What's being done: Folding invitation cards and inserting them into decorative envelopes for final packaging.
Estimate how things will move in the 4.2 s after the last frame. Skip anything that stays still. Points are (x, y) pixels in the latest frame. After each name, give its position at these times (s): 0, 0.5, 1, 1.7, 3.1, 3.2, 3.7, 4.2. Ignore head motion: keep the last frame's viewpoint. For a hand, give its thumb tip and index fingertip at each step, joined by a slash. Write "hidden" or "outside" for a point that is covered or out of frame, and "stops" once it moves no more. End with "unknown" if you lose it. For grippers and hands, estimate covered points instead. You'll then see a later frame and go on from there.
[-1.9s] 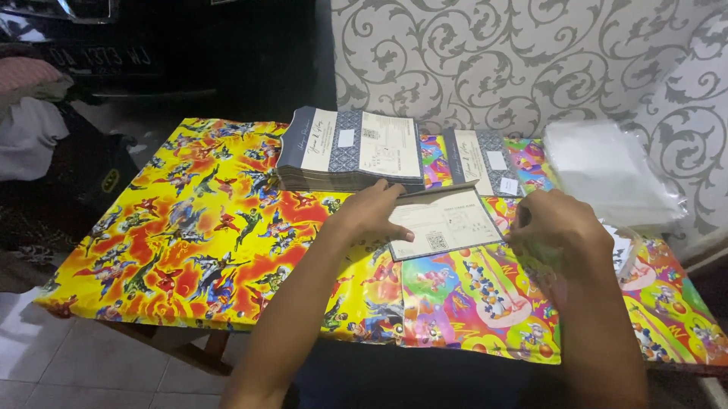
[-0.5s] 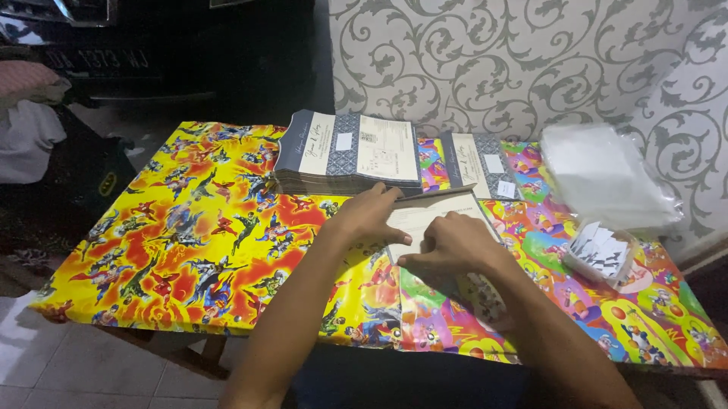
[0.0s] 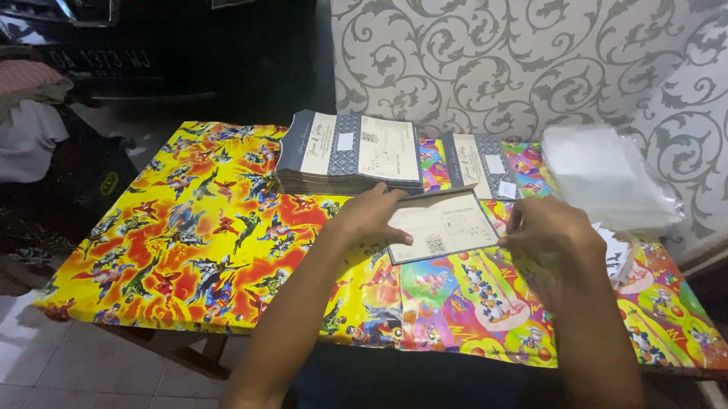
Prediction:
navy and cream invitation card: (441, 225) (453, 250) (461, 267) stops
left hand: (412, 244)/(406, 193) (422, 263)/(424, 223) (410, 242)/(415, 231) (402, 243)/(401, 232) (406, 239)/(399, 233) (405, 241)/(398, 234) (405, 238)/(397, 232) (408, 235)/(397, 231)
right hand: (503, 243)/(515, 238) (466, 210)/(461, 203) (463, 235)/(467, 225) (458, 231)/(469, 225) (404, 229)/(435, 234) (403, 229)/(434, 234) (482, 232)/(500, 229) (507, 235)/(516, 225)

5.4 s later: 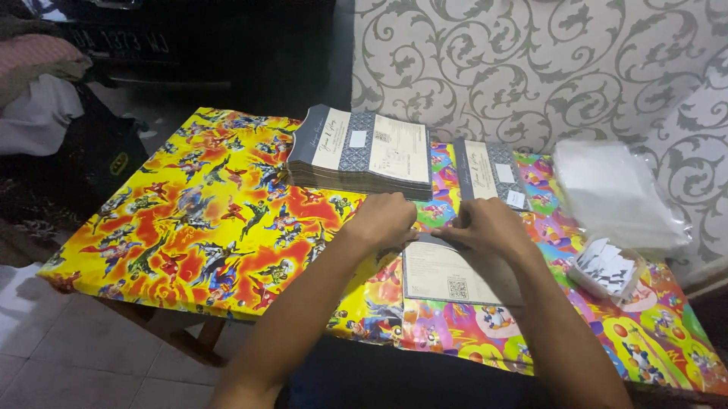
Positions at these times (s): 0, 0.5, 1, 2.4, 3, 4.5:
right hand: (434, 231)/(462, 231) (493, 239)/(513, 235) (440, 232)/(464, 235) (490, 239)/(507, 234) (521, 242)/(531, 240) (517, 240)/(533, 239)

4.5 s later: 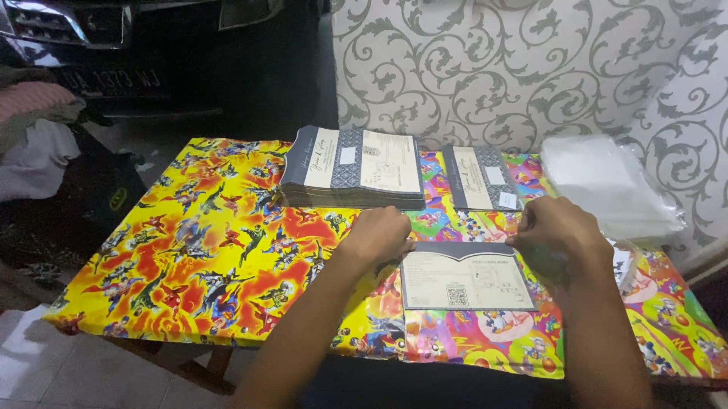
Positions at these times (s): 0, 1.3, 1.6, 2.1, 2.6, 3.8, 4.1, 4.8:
navy and cream invitation card: (465, 276) (464, 275) (466, 276) (464, 274) (464, 274) (465, 256) (468, 217) (484, 219)
left hand: (414, 248)/(393, 243) (412, 248)/(401, 244) (411, 250)/(400, 245) (411, 250)/(398, 244) (410, 246)/(398, 238) (411, 235)/(409, 222) (424, 198)/(420, 193) (441, 200)/(442, 197)
right hand: (511, 243)/(526, 241) (422, 242)/(440, 233) (488, 247)/(501, 235) (459, 243)/(475, 236) (420, 244)/(436, 240) (486, 238)/(485, 224) (502, 193)/(501, 183) (452, 198)/(450, 195)

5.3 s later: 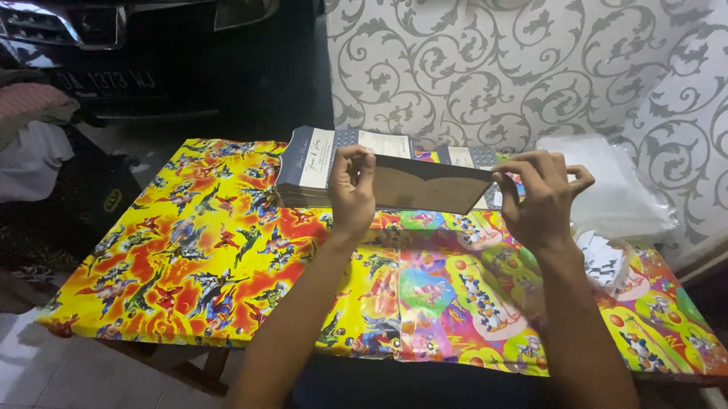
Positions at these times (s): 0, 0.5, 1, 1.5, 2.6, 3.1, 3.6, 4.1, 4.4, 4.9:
navy and cream invitation card: (425, 184) (431, 187) (475, 214) (460, 205) (426, 186) (433, 193) (473, 208) (415, 185) (422, 188) (473, 211)
left hand: (370, 156)/(373, 158) (373, 157)/(374, 157) (430, 193)/(429, 192) (413, 178)/(418, 178) (368, 155)/(368, 150) (378, 159)/(383, 159) (430, 196)/(430, 193) (356, 153)/(359, 155) (363, 157)/(365, 158) (433, 195)/(435, 194)
right hand: (501, 170)/(499, 170) (502, 171)/(502, 170) (457, 192)/(455, 190) (460, 180)/(459, 182) (500, 166)/(504, 171) (499, 175)/(496, 177) (445, 195)/(440, 197) (483, 174)/(488, 178) (490, 173)/(488, 175) (449, 195)/(444, 198)

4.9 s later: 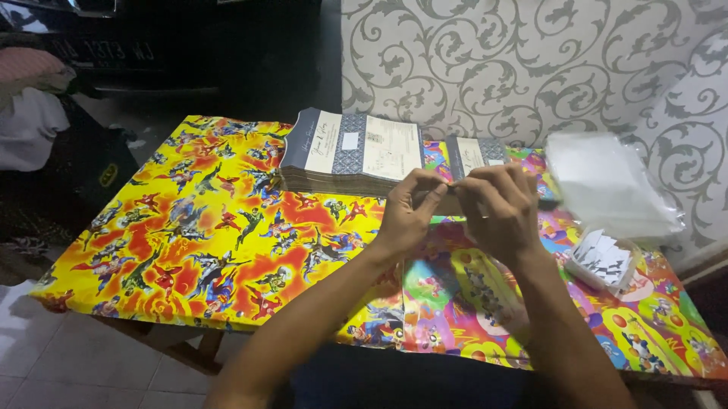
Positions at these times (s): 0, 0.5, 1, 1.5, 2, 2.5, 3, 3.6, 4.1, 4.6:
navy and cream invitation card: (487, 204) (430, 173) (436, 179) (483, 209) (452, 188) (444, 185) (487, 207) (434, 171) (472, 201) (447, 182)
left hand: (447, 185)/(449, 184) (373, 143)/(378, 141) (374, 140)/(378, 137) (437, 182)/(439, 180) (395, 153)/(399, 152) (391, 148)/(394, 150) (439, 182)/(441, 182) (383, 144)/(388, 145) (433, 178)/(434, 176) (390, 147)/(393, 147)
right hand: (462, 186)/(457, 189) (501, 168)/(500, 168) (510, 166)/(509, 167) (477, 186)/(475, 184) (491, 170)/(492, 173) (502, 171)/(500, 173) (463, 184)/(457, 188) (500, 169)/(496, 172) (471, 178)/(470, 182) (487, 170)/(491, 173)

